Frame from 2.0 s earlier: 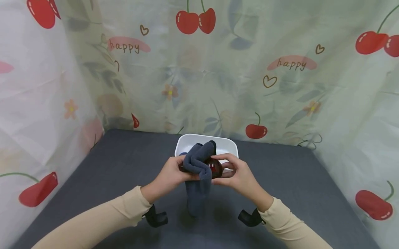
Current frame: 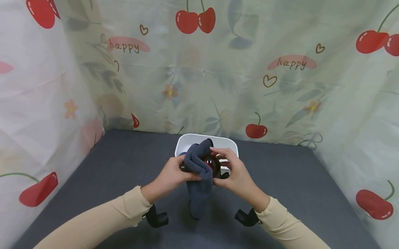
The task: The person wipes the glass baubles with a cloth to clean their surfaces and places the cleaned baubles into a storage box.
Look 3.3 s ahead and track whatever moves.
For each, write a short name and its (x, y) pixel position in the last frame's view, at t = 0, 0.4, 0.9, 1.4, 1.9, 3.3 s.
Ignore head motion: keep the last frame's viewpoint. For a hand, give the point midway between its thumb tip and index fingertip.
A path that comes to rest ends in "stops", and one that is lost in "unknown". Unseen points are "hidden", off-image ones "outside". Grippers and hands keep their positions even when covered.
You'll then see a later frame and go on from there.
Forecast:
dark blue-gray cloth: (199, 173) (200, 173) (197, 174) (178, 163) (144, 160) (159, 192)
red glass bauble: (211, 165) (213, 166) (213, 166) (222, 158) (226, 150) (215, 159)
left hand: (202, 167) (203, 167) (201, 167) (178, 159) (153, 156) (172, 181)
right hand: (209, 164) (210, 165) (211, 165) (221, 156) (224, 148) (214, 157)

